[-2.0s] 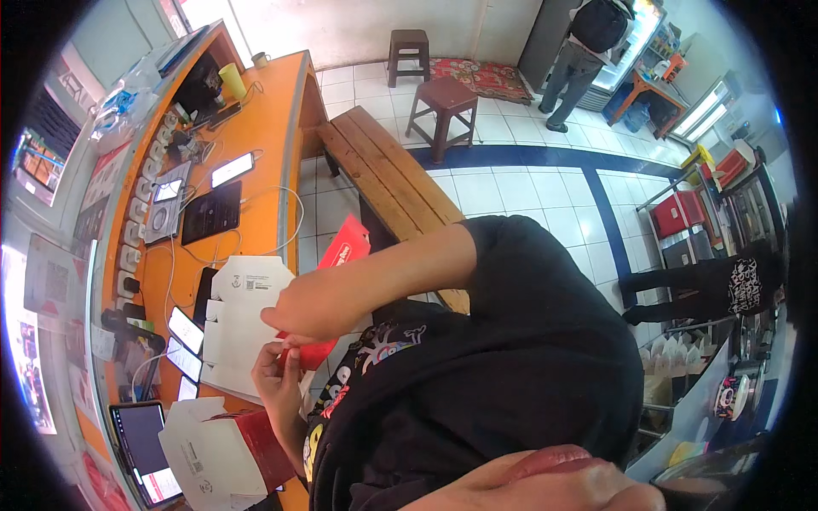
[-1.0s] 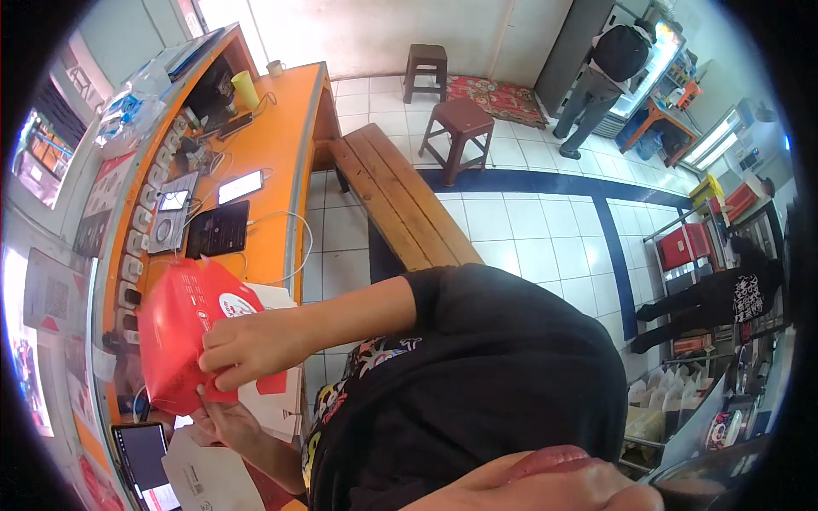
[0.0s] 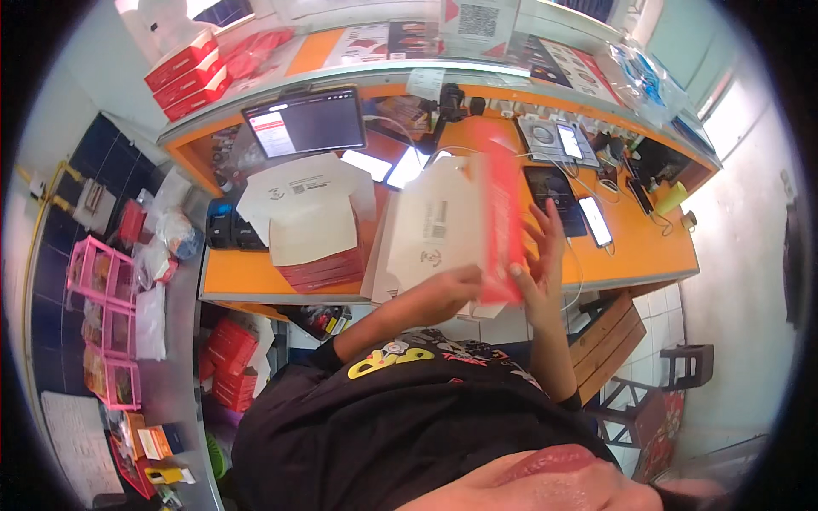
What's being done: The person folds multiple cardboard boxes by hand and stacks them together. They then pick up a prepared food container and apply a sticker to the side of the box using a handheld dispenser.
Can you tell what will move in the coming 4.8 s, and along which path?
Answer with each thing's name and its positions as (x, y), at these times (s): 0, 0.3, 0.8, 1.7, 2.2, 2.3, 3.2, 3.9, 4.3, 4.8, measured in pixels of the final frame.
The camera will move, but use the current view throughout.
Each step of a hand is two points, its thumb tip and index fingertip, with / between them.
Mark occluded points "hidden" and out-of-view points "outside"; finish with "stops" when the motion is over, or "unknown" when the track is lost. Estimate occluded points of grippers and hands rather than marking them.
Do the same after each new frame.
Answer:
red cardboard food box: (467, 227) (454, 245) (439, 237) (322, 315) (300, 389) (318, 394) (256, 419) (266, 368) (296, 331) (334, 333)
left hand: (471, 291)/(492, 289) (444, 317)/(467, 322) (422, 300)/(446, 299) (333, 323)/(325, 303) (353, 408)/(335, 388) (359, 440)/(352, 416) (241, 450)/(233, 451) (291, 438)/(194, 469) (275, 386)/(220, 370) (305, 367)/(230, 328)
right hand: (515, 259)/(552, 211) (503, 247)/(530, 205) (542, 269)/(523, 212) (406, 296)/(391, 298) (351, 354)/(293, 330) (329, 367)/(281, 354) (262, 401)/(255, 371) (318, 319)/(320, 325) (388, 287)/(375, 257) (379, 348)/(365, 293)

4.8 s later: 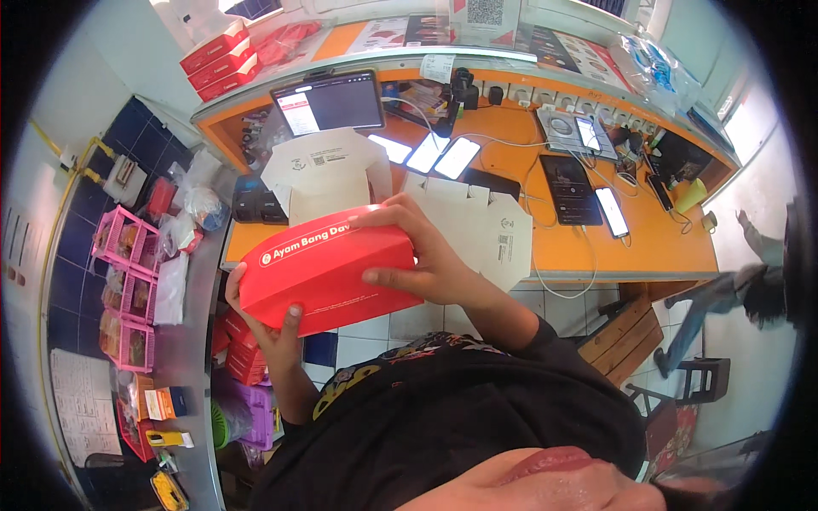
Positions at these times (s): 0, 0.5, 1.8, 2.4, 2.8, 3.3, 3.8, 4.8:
red cardboard food box: (330, 268) (344, 282) (312, 248) (332, 187) (333, 184) (329, 191) (329, 192) (327, 205)
stack of nested red boxes: (331, 204) (331, 204) (331, 204) (331, 204) (331, 204) (331, 204) (331, 204) (239, 238)
left hand: (300, 304)/(239, 265) (297, 302)/(266, 277) (265, 243)/(277, 236) (292, 172)/(294, 181) (293, 185)/(290, 185) (287, 191)/(289, 196) (291, 200)/(292, 207) (295, 243)/(292, 231)
right hand: (367, 280)/(358, 227) (373, 281)/(375, 254) (357, 231)/(357, 199) (378, 171)/(367, 147) (377, 173)/(371, 155) (365, 171)/(372, 179) (366, 184)/(372, 184) (358, 219)/(372, 193)

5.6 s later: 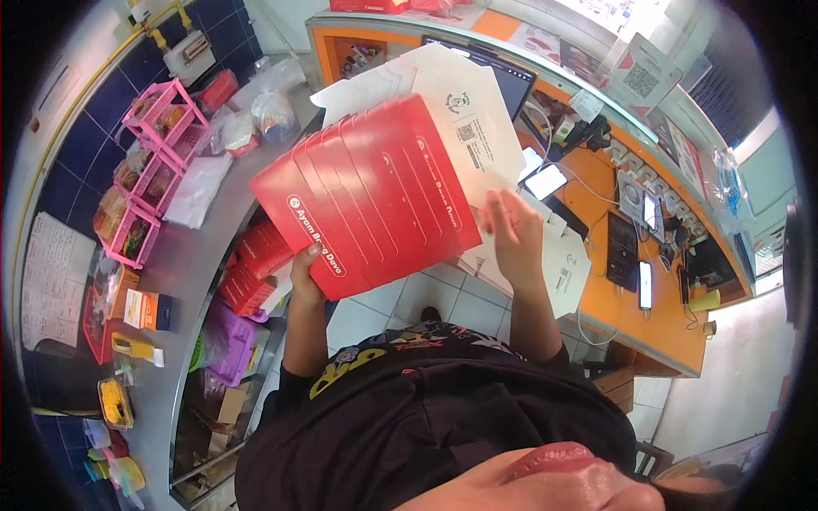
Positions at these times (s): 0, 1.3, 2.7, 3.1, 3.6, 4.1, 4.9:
red cardboard food box: (415, 151) (417, 216) (197, 280) (152, 330) (142, 371) (242, 233) (422, 153)
stack of nested red boxes: (364, 204) (332, 239) (183, 342) (167, 391) (163, 422) (246, 284) (416, 203)
left hand: (311, 247)/(323, 213) (293, 292)/(297, 225) (214, 373)/(185, 321) (207, 425)/(166, 399) unknown
right hand: (478, 198)/(479, 216) (450, 241)/(443, 217) (258, 310)/(240, 291) (204, 365)/(190, 348) (197, 381)/(192, 403) (308, 276)/(300, 247) (466, 204)/(467, 186)

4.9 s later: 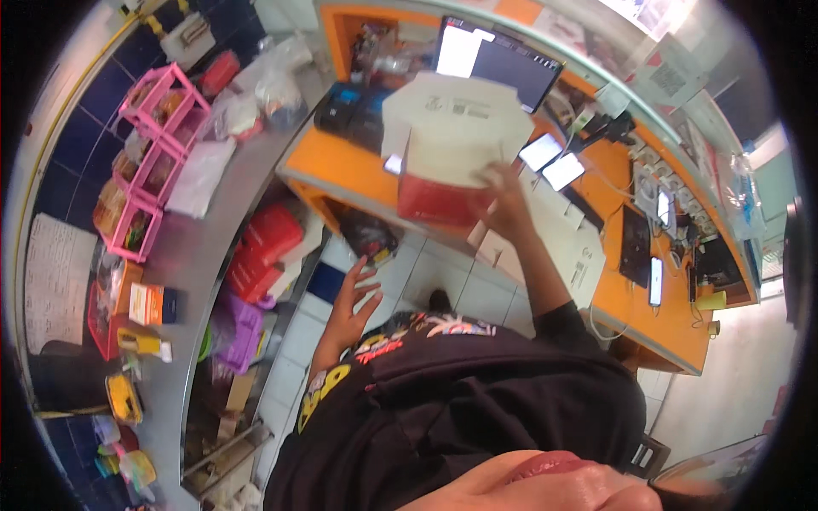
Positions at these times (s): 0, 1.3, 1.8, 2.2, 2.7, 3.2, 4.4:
red cardboard food box: (552, 243) (573, 261) (436, 331) (422, 334) (378, 309) (351, 309) (263, 453)
left hand: (381, 296)/(365, 259) (407, 339)/(407, 303) (387, 352)/(394, 325) (418, 349)/(430, 341) (358, 321)/(366, 309) (328, 327)/(327, 318) (281, 441)/(260, 442)
right hand: (489, 196)/(491, 178) (602, 245)/(606, 232) (513, 328)/(494, 333) (386, 373)/(396, 341) (387, 304)/(391, 286) (347, 305)/(339, 278) (265, 441)/(259, 445)

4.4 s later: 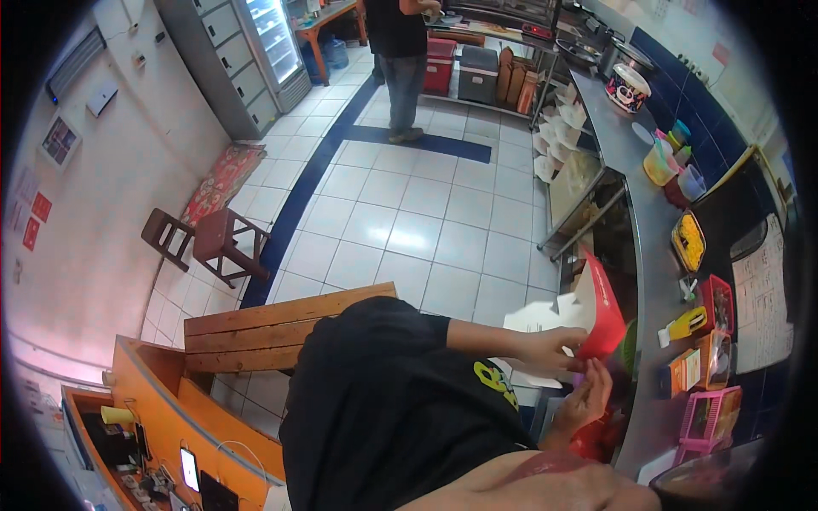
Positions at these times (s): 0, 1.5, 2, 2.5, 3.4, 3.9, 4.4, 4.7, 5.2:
red cardboard food box: (582, 319) (579, 310) (547, 387) (592, 439) outside outside outside outside outside
left hand: (574, 372)/(593, 363) (582, 345)/(595, 341) (533, 385)/(537, 391) (591, 420)/(602, 422) outside outside outside outside outside
right hand: (590, 373)/(596, 364) (576, 351)/(604, 333) (590, 385)/(586, 378) (582, 454)/(599, 458) outside outside outside outside outside

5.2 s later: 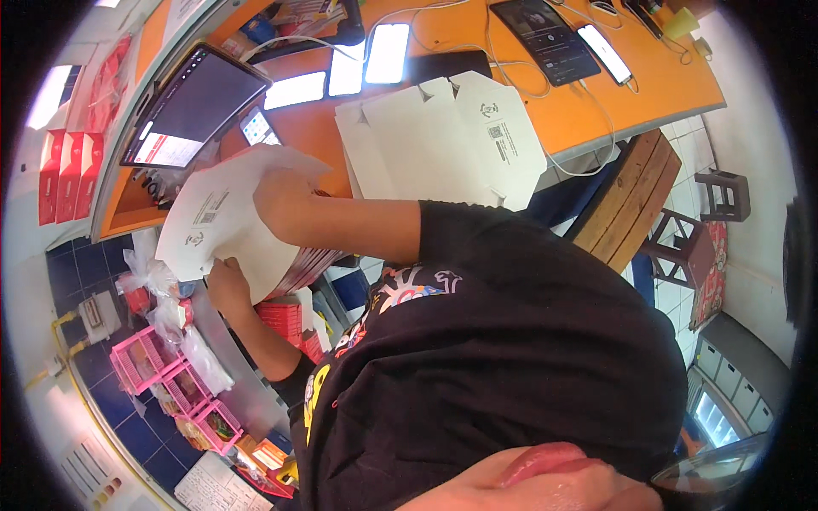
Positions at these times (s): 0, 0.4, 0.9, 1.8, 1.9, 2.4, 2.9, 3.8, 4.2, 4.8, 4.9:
red cardboard food box: (243, 224) (249, 227) (243, 248) (243, 248) (243, 248) (243, 248) (243, 248) hidden hidden hidden hidden
stack of nested red boxes: (278, 327) (278, 327) (278, 327) (294, 351) (296, 354) (307, 370) (303, 401) (264, 226) (251, 218) (250, 241) (258, 240)
left hand: (226, 258)/(224, 267) (235, 268)/(230, 264) (272, 350)/(268, 347) (359, 409)/(360, 404) (349, 405)/(349, 400) (338, 400)/(322, 405) (348, 417)/(326, 397) (263, 286)/(233, 273) (281, 293)/(230, 276) (278, 303)/(214, 283) (277, 306)/(219, 289)
right hand: (284, 207)/(282, 203) (291, 202)/(290, 192) (265, 216)/(285, 199) (288, 296)/(293, 291) (290, 299)/(294, 295) (319, 352)/(319, 345) (330, 437)/(286, 423) (294, 237)/(254, 208) (313, 222)/(271, 190) (312, 231)/(267, 187) (310, 234)/(264, 189)

